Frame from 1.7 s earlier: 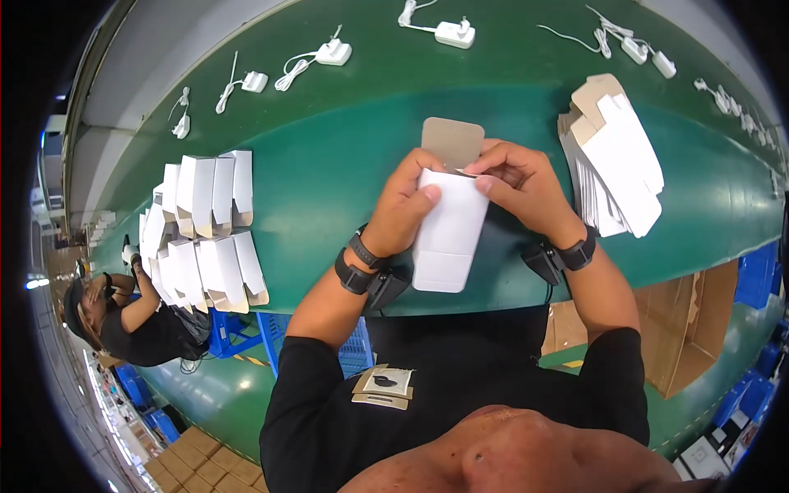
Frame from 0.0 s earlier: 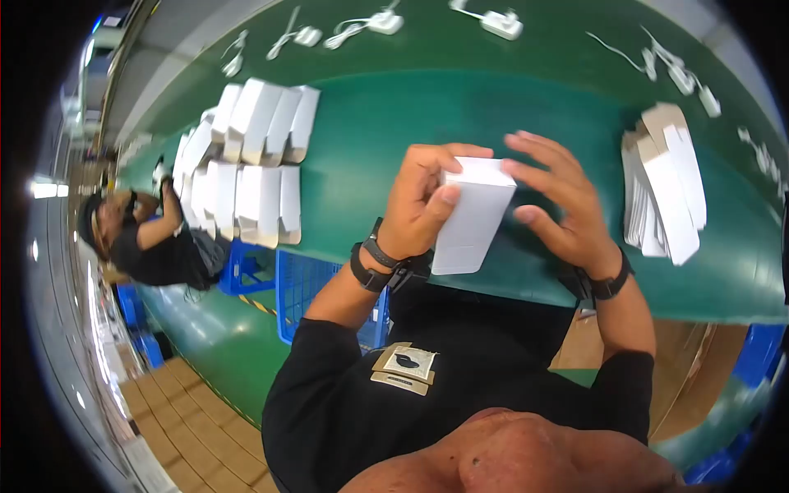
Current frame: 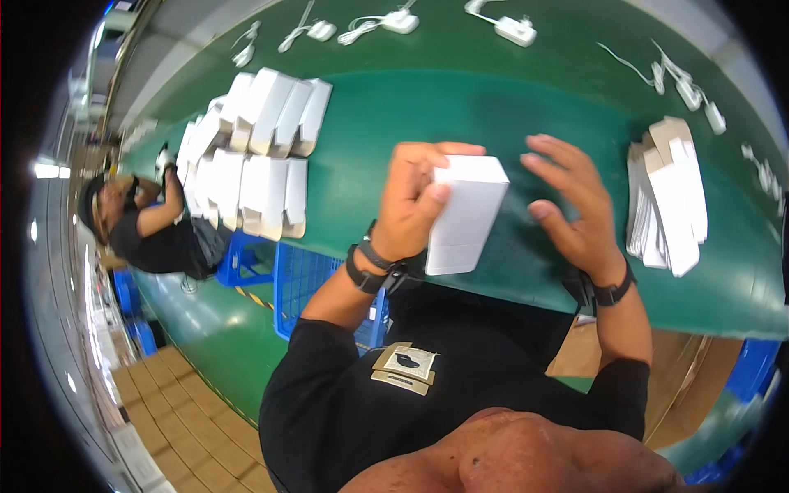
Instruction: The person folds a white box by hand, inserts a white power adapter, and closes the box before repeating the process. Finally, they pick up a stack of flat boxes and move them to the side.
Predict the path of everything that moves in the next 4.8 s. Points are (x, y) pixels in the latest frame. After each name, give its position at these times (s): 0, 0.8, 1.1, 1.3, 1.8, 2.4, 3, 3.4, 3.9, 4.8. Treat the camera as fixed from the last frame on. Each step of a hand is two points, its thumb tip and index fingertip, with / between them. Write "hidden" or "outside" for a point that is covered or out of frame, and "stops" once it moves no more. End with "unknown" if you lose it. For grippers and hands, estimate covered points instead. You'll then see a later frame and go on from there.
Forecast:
white cardboard box: (466, 212) (333, 275) (303, 289) stops
white cardboard box: (685, 182) (658, 205) (669, 229) (524, 200) (507, 263) (502, 154) (516, 152) (522, 158) (511, 170) (287, 87)
white cardboard box: hidden hidden hidden hidden hidden (676, 155) (676, 155) (676, 155) (676, 155) (674, 199)
left hand: (449, 185)/(447, 160) (314, 309)/(315, 294) (425, 311)/(437, 245) (514, 316)/(480, 178) (489, 280)/(539, 219) (507, 125)/(510, 94) (525, 136)/(499, 82) (534, 146)/(512, 86) (510, 141)/(501, 109) (421, 114)/(420, 98)
right hand: (540, 195)/(529, 169) (647, 248)/(669, 225) (650, 271)/(675, 252) (563, 261)/(579, 237) (574, 233)/(578, 215) (539, 111)/(528, 105) (540, 120)/(535, 111) (547, 118)/(541, 108) (531, 141)/(521, 120) (664, 251)/(680, 235)

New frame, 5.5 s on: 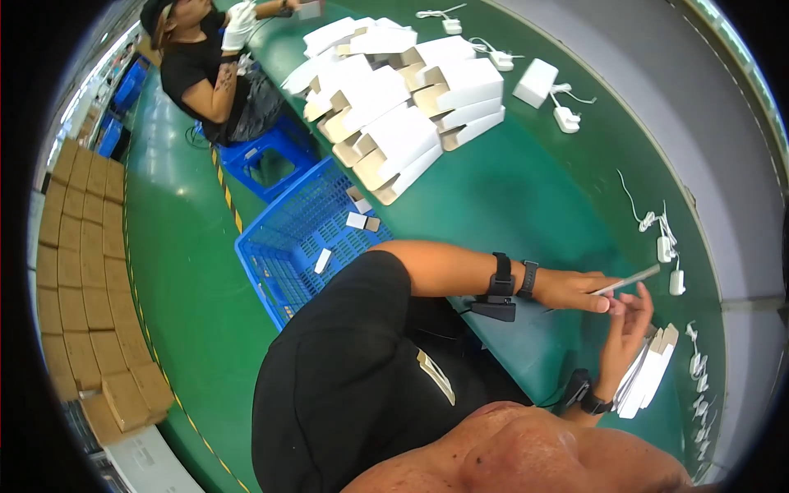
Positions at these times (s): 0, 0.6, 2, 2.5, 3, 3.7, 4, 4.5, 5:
white cardboard box: (623, 283) (601, 284) (596, 272) (593, 265) (588, 165) (510, 64) stops
white cardboard box: (657, 364) (657, 364) (657, 364) (657, 364) (673, 340) (663, 266) (636, 274) (633, 258) (628, 269)
left hand: (605, 314)/(624, 277) (617, 293)/(629, 239) (625, 268)/(635, 235) (636, 250)/(646, 233) (607, 155)/(592, 140) (665, 297)/(670, 270) (656, 277)/(660, 256) (660, 258)/(664, 221) (654, 256)/(658, 226)
right hand: (624, 305)/(638, 286) (632, 284)/(638, 270) (638, 268)/(641, 255) (638, 268)/(648, 249) (678, 353)/(698, 345) (672, 321)/(676, 307) (676, 300)/(681, 292) (676, 266)/(684, 250) (675, 277)/(680, 265)

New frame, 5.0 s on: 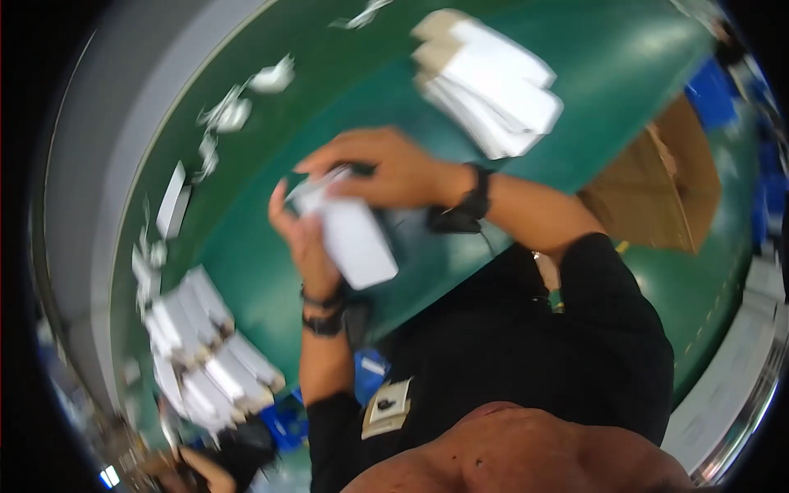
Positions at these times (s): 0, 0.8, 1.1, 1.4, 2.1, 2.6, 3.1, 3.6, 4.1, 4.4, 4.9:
white cardboard box: (348, 232) (322, 365) (295, 383) (210, 352) (196, 380) stops
white cardboard box: (496, 53) (496, 53) (496, 53) (470, 141) (494, 142) (366, 278) (403, 271) (410, 272) (411, 281) (407, 284) (425, 284)
left hand: (316, 213)/(285, 184) (334, 304)/(317, 280) (297, 307)/(274, 300) (221, 312)/(224, 311) (318, 326)/(312, 287) (337, 359)/(334, 296) (362, 360)/(324, 302) (370, 361)/(323, 322) (359, 343)/(332, 312) (352, 341)/(324, 314) (385, 357)/(355, 335)
right hand: (335, 188)/(318, 174) (352, 286)/(336, 275) (357, 281)/(340, 251) (472, 194)/(473, 145) (492, 229)/(501, 187) (348, 334)/(332, 302) (379, 290)/(365, 250) (390, 284)/(378, 250) (378, 282)/(377, 263) (370, 288)/(367, 268) (389, 284)/(380, 274)

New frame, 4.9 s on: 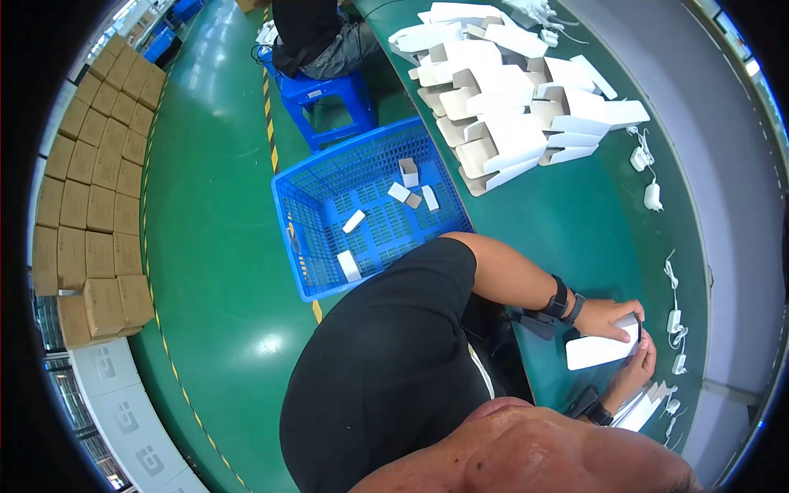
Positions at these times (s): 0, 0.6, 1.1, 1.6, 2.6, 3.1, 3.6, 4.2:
white cardboard box: (604, 345) (601, 334) (596, 327) (598, 325) (646, 278) (672, 351) (523, 216) (466, 188)
white cardboard box: (644, 409) (644, 409) (644, 409) (644, 409) (644, 409) (691, 400) (689, 399) (658, 390)
left hand: (626, 341)/(639, 320) (619, 331)/(637, 309) (618, 323)/(631, 305) (623, 314)/(633, 301) (675, 257)/(671, 258) (708, 337)/(704, 325) (538, 243)/(564, 231) (474, 200)/(487, 177)
right hand: (644, 342)/(643, 333) (644, 335)/(644, 328) (639, 326)/(639, 317) (643, 323)/(639, 315) (672, 370)/(678, 379) (678, 404)/(678, 409) (679, 403)/(675, 408) (657, 409)/(658, 410)

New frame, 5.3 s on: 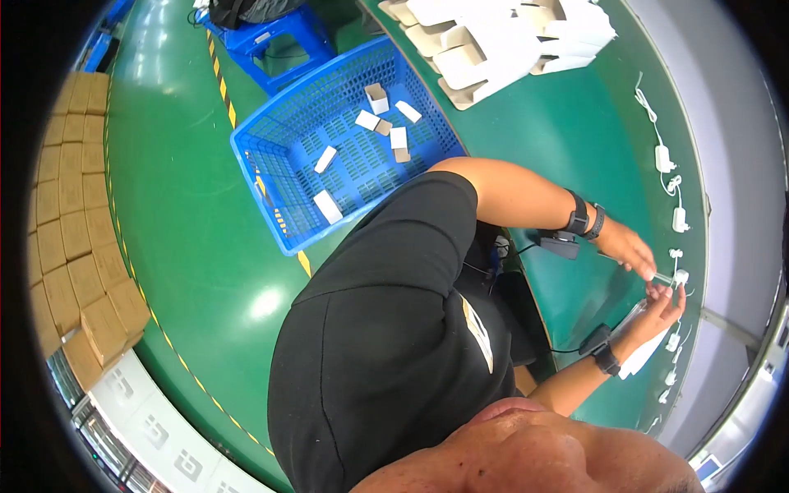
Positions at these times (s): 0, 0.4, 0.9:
white cardboard box: (660, 279) (631, 274) (633, 279)
left hand: (650, 271)/(654, 259) (643, 276)/(659, 244) (656, 269)/(660, 253)
right hand: (668, 284)/(673, 276) (670, 283)/(668, 270) (665, 273)/(661, 259)

